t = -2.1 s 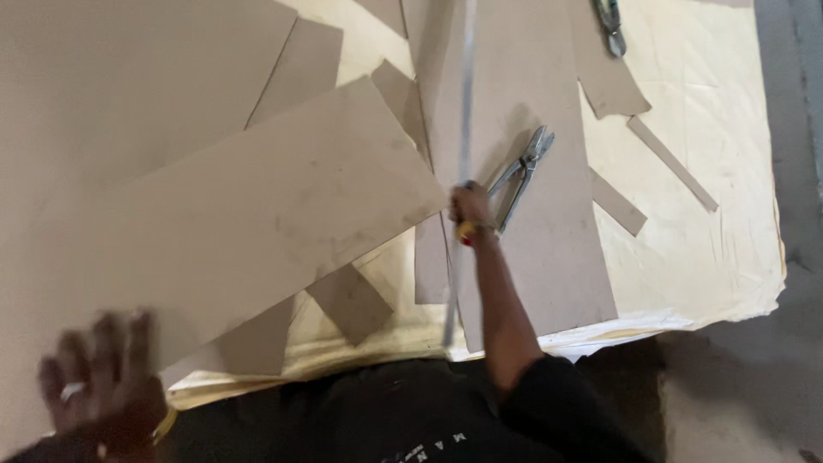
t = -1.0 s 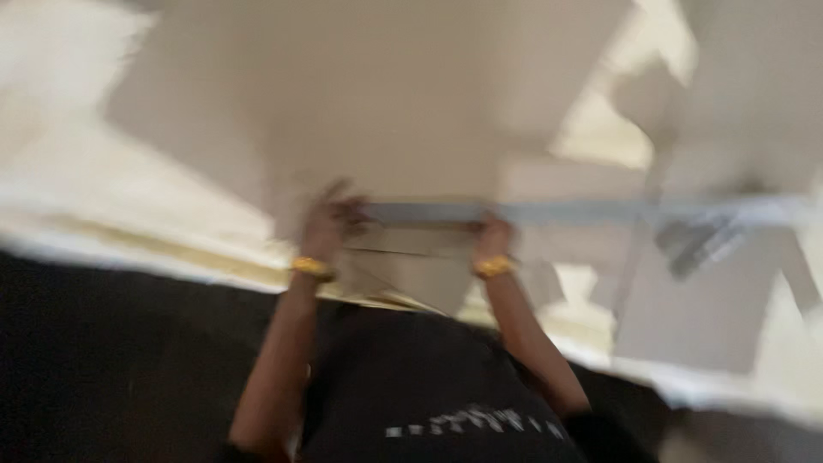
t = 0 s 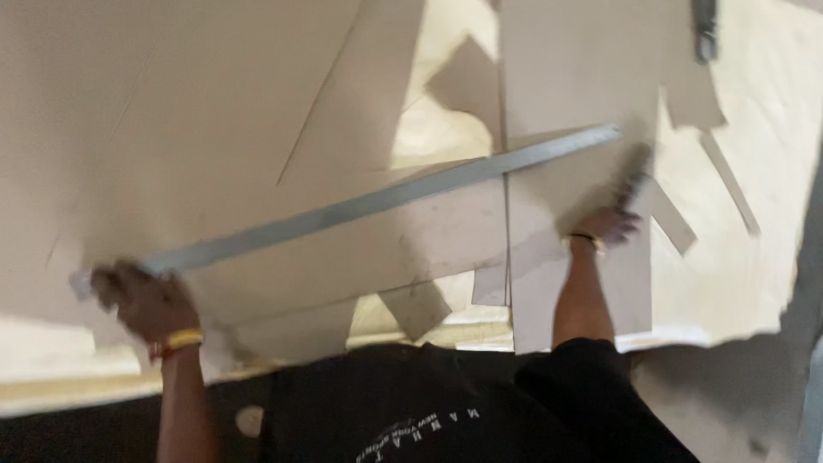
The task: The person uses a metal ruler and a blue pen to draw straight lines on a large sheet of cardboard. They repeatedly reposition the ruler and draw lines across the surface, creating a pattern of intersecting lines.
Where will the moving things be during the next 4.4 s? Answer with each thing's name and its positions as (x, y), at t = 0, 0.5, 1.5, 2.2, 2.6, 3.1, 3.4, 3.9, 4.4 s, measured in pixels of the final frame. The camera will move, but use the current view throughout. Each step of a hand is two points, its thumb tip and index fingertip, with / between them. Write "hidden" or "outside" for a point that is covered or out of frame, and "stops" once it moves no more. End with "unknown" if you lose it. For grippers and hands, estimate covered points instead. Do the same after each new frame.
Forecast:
long metal ruler: (366, 206) (340, 171) (347, 185) (364, 183) (360, 180) (355, 177) (337, 174) (334, 166) (354, 169)
left hand: (162, 276)/(122, 268) (147, 260)/(79, 276) (136, 219)/(118, 228) (123, 233)/(72, 240) (134, 235)/(75, 233) (139, 235)/(72, 227) (133, 227)/(49, 227) (150, 215)/(61, 230) (174, 208)/(89, 218)
right hand: (614, 195)/(652, 200) (495, 119)/(486, 108) (497, 178)/(510, 152) (509, 174)/(505, 152) (512, 167)/(509, 147) (510, 161)/(505, 138) (507, 159)/(507, 141) (520, 142)/(518, 128) (519, 150)/(521, 136)

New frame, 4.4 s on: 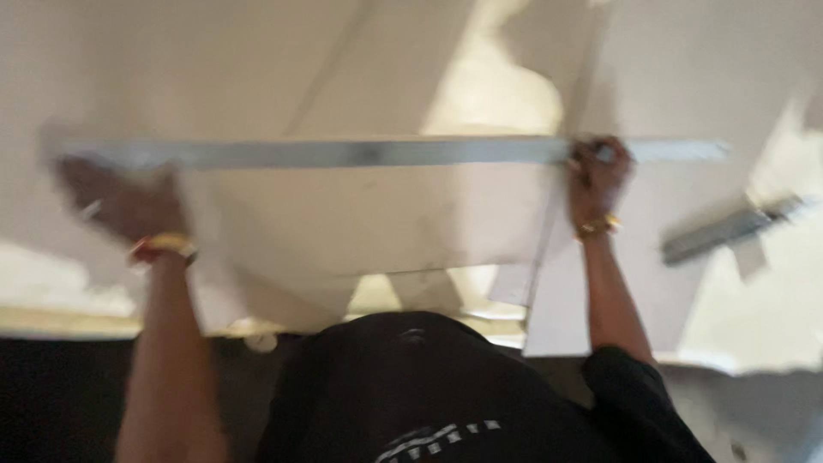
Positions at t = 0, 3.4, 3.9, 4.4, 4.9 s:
long metal ruler: (392, 153) (436, 121) (428, 131) (406, 116) (397, 110)
blue-capped ballpoint pen: hidden (407, 111) (401, 141) (399, 148) (395, 144)
left hand: (177, 158)/(73, 154) (207, 164)/(168, 174) (204, 160)/(134, 159) (201, 167)/(167, 126) (200, 172)/(190, 128)
right hand: (571, 165)/(577, 151) (350, 114)/(353, 110) (364, 111)/(359, 103) (367, 134)/(368, 104) (377, 128)/(369, 97)

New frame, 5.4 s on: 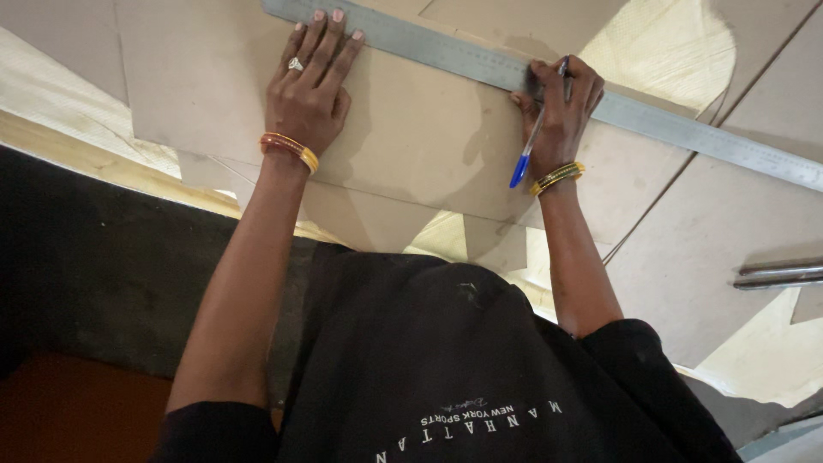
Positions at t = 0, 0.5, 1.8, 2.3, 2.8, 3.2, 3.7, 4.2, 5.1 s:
right hand: (507, 93)/(537, 65) (514, 92)/(532, 64) (521, 91)/(532, 63) stops

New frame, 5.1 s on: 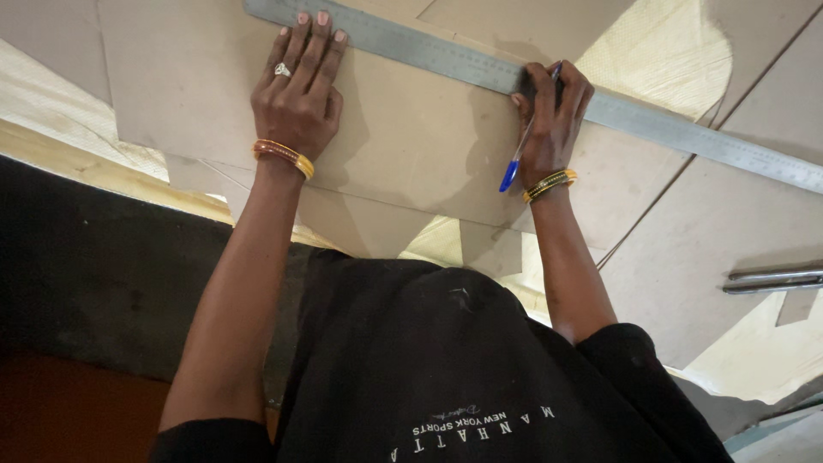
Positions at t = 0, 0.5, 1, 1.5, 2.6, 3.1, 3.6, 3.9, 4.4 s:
long metal ruler: (568, 99) (568, 100) (568, 99) (570, 102) (560, 104) (571, 104) (533, 103) (519, 97) (509, 91)
blue-capped ballpoint pen: (529, 129) (531, 131) (531, 132) (531, 135) (625, 261) (459, 110) (364, 24) outside outside
left hand: (320, 80)/(340, 32) (315, 82)/(341, 34) (317, 80)/(339, 36) (320, 82)/(341, 38) (320, 76)/(334, 47) (326, 79)/(341, 47) (330, 83)/(339, 58) stops
right hand: (515, 97)/(531, 68) (517, 96)/(532, 69) (518, 95)/(528, 74) (520, 98)/(524, 80) (535, 219)/(538, 188) (451, 314)/(426, 284) (297, 9)/(321, 17) (288, 8)/(312, 10) (292, 12)/(318, 16)

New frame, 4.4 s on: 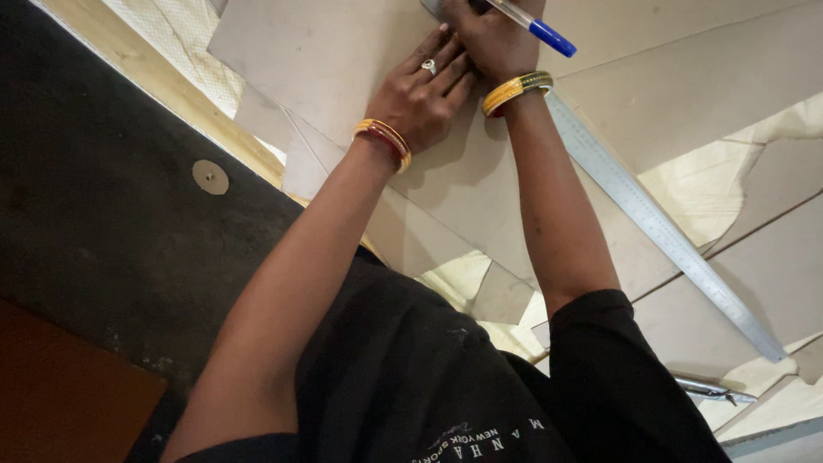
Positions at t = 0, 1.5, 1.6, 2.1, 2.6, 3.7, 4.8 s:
long metal ruler: (617, 184) (664, 202) (665, 204) (664, 199) (666, 191) (664, 186) (661, 186)
blue-capped ballpoint pen: (525, 21) (598, 452) (608, 457) (650, 261) (605, 92) stops
left hand: (457, 83)/(470, 65) (470, 69)/(513, 49) (470, 70)/(509, 51) (474, 66)/(506, 52) stops
right hand: outside/(467, 8) (545, 395)/(570, 398) (551, 388)/(579, 401) (609, 161)/(618, 155) (559, 48)/(571, 42) (553, 47)/(559, 49) (554, 49)/(561, 47)

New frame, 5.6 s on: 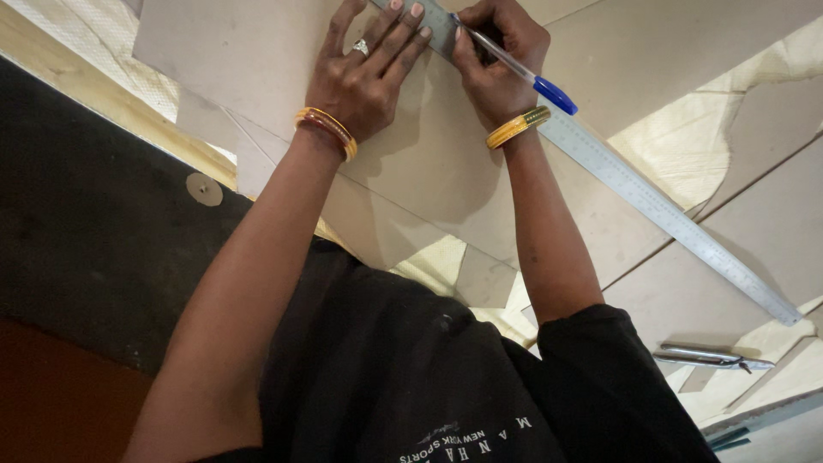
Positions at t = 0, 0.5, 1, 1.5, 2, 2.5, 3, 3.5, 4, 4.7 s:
long metal ruler: (598, 158) (598, 158) (601, 158) (599, 158) (599, 159) (600, 161) (656, 191) (692, 202) (692, 205) (685, 205)
blue-capped ballpoint pen: (516, 64) (515, 65) (519, 63) (519, 62) (520, 61) (523, 60) (626, 159) (643, 210) (646, 215) (638, 218)
left hand: (385, 54)/(418, 33) (386, 56)/(418, 35) (384, 55)/(418, 34) (383, 56)/(417, 30) (384, 54)/(419, 28) (382, 59)/(419, 32) (423, 97)/(450, 48) (433, 136)/(495, 79) (433, 128)/(497, 73) (431, 124)/(499, 74)
right hand: (457, 27)/(463, 24) (458, 27)/(465, 24) (460, 24)/(468, 21) (461, 22)/(469, 19) (461, 23)/(468, 18) (465, 20)/(471, 19) (622, 91)/(625, 82) (631, 189)/(662, 169) (634, 183)/(663, 175) (627, 184)/(659, 174)

